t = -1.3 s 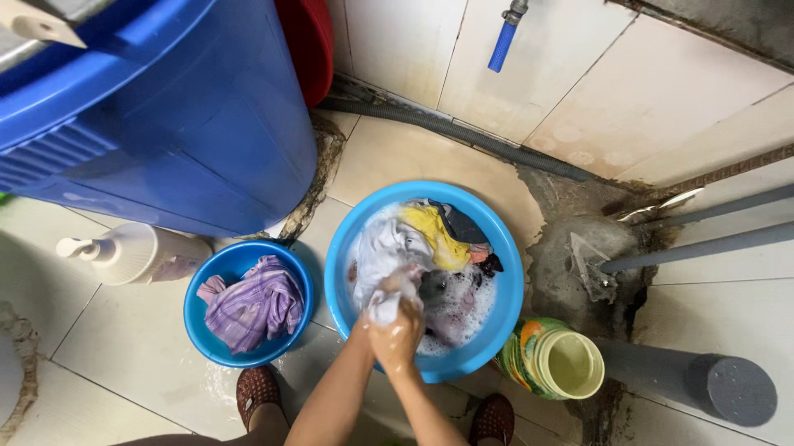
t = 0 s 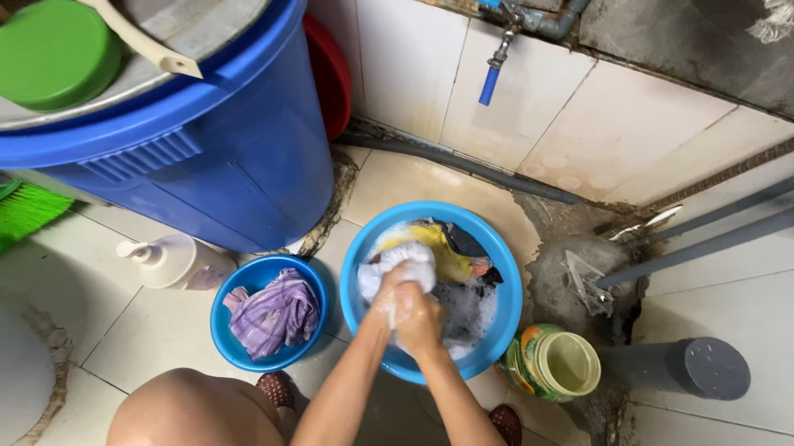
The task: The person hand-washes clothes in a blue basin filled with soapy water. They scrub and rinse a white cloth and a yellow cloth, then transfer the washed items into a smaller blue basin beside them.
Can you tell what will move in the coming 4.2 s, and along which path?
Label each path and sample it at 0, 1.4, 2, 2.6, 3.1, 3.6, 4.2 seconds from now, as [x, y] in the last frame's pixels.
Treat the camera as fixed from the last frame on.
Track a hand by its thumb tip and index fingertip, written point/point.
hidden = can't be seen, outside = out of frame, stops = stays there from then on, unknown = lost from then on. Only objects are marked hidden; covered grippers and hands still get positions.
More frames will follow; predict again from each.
white cloth: [399, 270] [394, 277] [442, 314] [432, 262] [408, 284] [401, 288] [398, 285]
left hand: [406, 264]/[417, 269] [407, 261]/[417, 280] [451, 293]/[436, 286] [374, 234]/[419, 226] [431, 291]/[437, 297] [417, 282]/[428, 287] [398, 282]/[411, 292]
right hand: [398, 291]/[400, 287] [412, 306]/[410, 299] [450, 271]/[433, 272] [495, 230]/[475, 234] [448, 270]/[461, 257] [429, 271]/[432, 271] [388, 295]/[392, 288]

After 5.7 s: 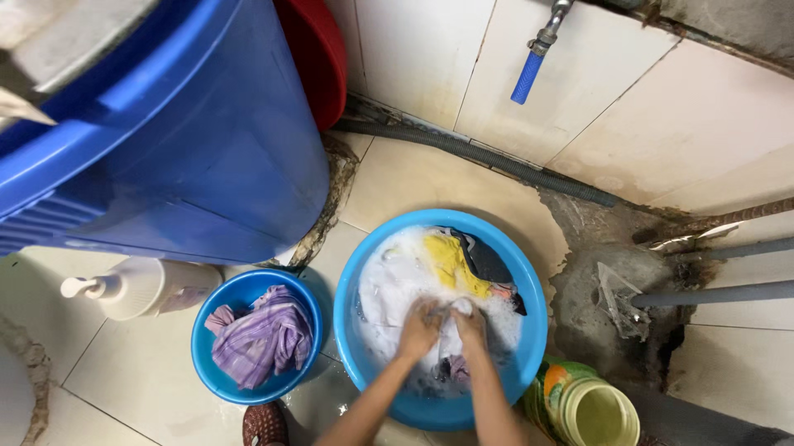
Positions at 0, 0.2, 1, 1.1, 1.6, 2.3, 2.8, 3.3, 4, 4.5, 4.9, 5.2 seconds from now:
white cloth: [409, 295] [392, 293] [408, 291] [406, 288] [416, 310] [428, 294] [445, 280] [476, 307] [444, 320] [434, 337] [429, 339] [424, 347]
left hand: [449, 317]/[443, 305] [431, 306]/[439, 305] [429, 345]/[433, 292] [428, 339]/[431, 293] [433, 342]/[430, 304] [447, 286]/[429, 255] [420, 254]/[413, 221] [498, 298]/[507, 220] [463, 237]/[470, 211] [458, 255]/[478, 244] [451, 281]/[447, 253] [430, 282]/[408, 261]
right hand: [447, 313]/[453, 303] [405, 336]/[412, 333] [441, 350]/[446, 322] [440, 344]/[444, 318] [439, 316]/[442, 302] [433, 282]/[425, 270] [559, 300]/[530, 298] [522, 241]/[481, 220] [473, 285]/[450, 270] [454, 297]/[426, 297] [407, 301]/[412, 292] [408, 311]/[428, 282]

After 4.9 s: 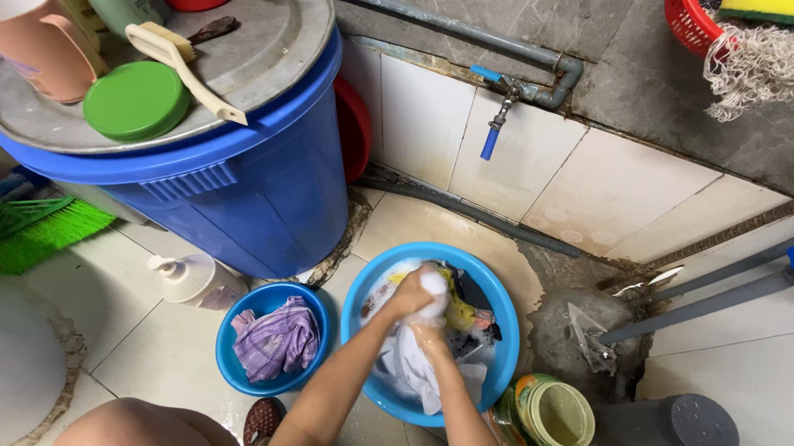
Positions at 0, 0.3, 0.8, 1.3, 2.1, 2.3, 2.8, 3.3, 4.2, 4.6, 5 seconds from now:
white cloth: [419, 347] [415, 349] [410, 353] [412, 343] [410, 354] [410, 354] [417, 331] [411, 289] [412, 315] [403, 305] [392, 291]
left hand: [438, 296]/[437, 276] [422, 293]/[407, 277] [433, 279]/[447, 277] [437, 274]/[449, 261] [438, 286]/[435, 287] [432, 283]/[431, 285] [434, 313]/[429, 288] [418, 299]/[430, 286] [395, 281]/[406, 281] [405, 278]/[411, 278] [407, 288]/[408, 285]
right hand: [404, 315]/[408, 313] [404, 319]/[421, 299] [431, 328]/[417, 326] [424, 315]/[414, 313] [410, 315]/[410, 312] [408, 315]/[408, 313] [413, 317]/[424, 300] [467, 299]/[461, 303] [446, 310]/[433, 295] [408, 336]/[411, 308] [414, 325]/[427, 296]

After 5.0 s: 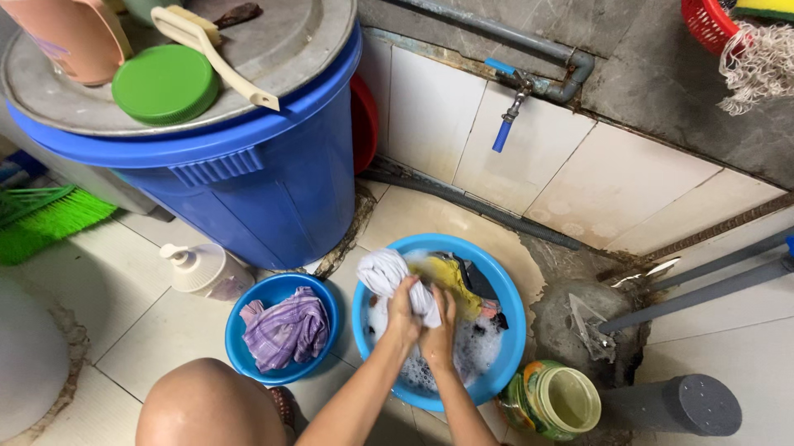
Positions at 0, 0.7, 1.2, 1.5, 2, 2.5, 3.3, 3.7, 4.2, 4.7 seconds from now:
white cloth: [399, 282] [419, 298] [423, 293] [429, 298] [467, 324] [421, 277] [423, 237] [428, 263] [470, 301] [465, 299]
left hand: [415, 279]/[415, 278] [435, 325]/[442, 306] [419, 279]/[430, 283] [451, 292]/[448, 304] [461, 342]/[451, 331] [438, 267]/[435, 268] [435, 241]/[435, 237] [447, 258]/[453, 271] [468, 318]/[452, 307] [462, 317]/[449, 304]
right hand: [421, 316]/[434, 287] [468, 297]/[445, 290] [441, 280]/[446, 278] [386, 342]/[395, 344] [382, 374]/[380, 371] [410, 332]/[417, 315] [490, 253]/[474, 237] [405, 310]/[414, 307] [387, 358]/[392, 356] [380, 357]/[376, 347]

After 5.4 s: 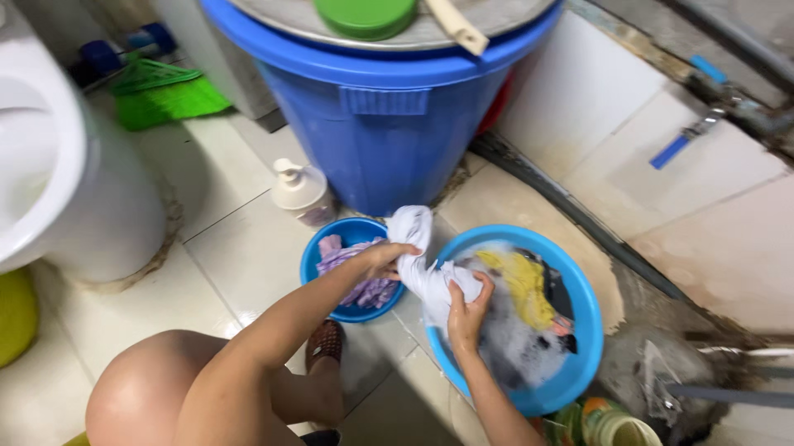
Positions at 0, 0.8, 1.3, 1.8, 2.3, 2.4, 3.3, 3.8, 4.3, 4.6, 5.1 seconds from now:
white cloth: [428, 270] [360, 263] [369, 272] [363, 284] stops
yellow cloth: [524, 285] [524, 285] [524, 285] [528, 284] [535, 284] [536, 290] [520, 317] [516, 324] [544, 333] [613, 338] [557, 337]
left hand: [420, 252]/[417, 250] [362, 291]/[345, 256] [369, 268]/[362, 258] [479, 357]/[481, 341] [499, 334]/[505, 335] [493, 335]/[499, 337] [489, 315]/[495, 324] [505, 314]/[503, 322] [525, 318]/[520, 323] [556, 290]/[545, 287] [520, 295]/[534, 283]
right hand: [451, 284]/[471, 272] [371, 284]/[382, 260] [469, 290]/[469, 282] [513, 328]/[526, 311] [529, 314]/[558, 314] [533, 314]/[556, 316] [517, 322]/[516, 326] [509, 330]/[500, 333] [574, 305]/[566, 304] [685, 296]/[674, 302] [595, 322]/[585, 308]

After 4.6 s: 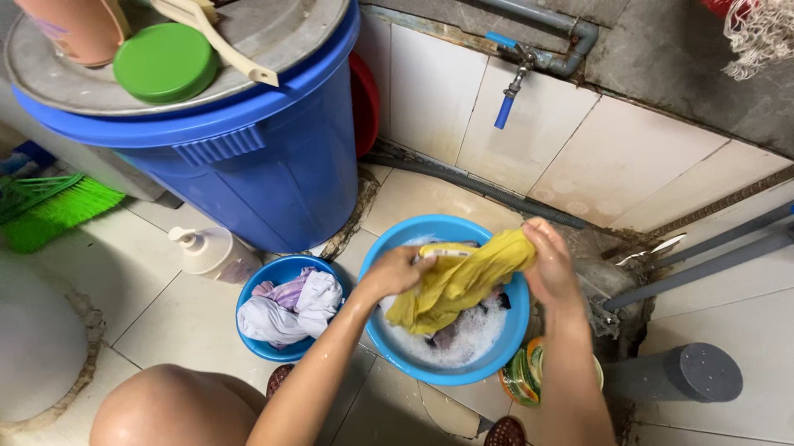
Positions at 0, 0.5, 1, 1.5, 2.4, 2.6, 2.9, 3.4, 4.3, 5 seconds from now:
yellow cloth: [454, 280] [447, 297] [428, 302] [440, 277] [454, 274] [421, 309] [422, 310] [423, 318] [424, 335] [426, 324]
left hand: [436, 259]/[433, 260] [424, 275]/[434, 260] [382, 258]/[389, 257] [407, 250]/[413, 241] [419, 237]/[436, 238] [402, 274]/[414, 277] [410, 293]/[422, 295] [410, 296]/[423, 300] [429, 312]/[422, 316] [425, 299]/[432, 309]
right hand: [527, 227]/[522, 235] [496, 275]/[485, 266] [488, 310]/[495, 283] [514, 260]/[506, 257] [511, 240]/[491, 233] [421, 284]/[417, 282] [415, 288]/[419, 285] [406, 308]/[411, 298] [439, 320]/[443, 315] [431, 305]/[435, 302]

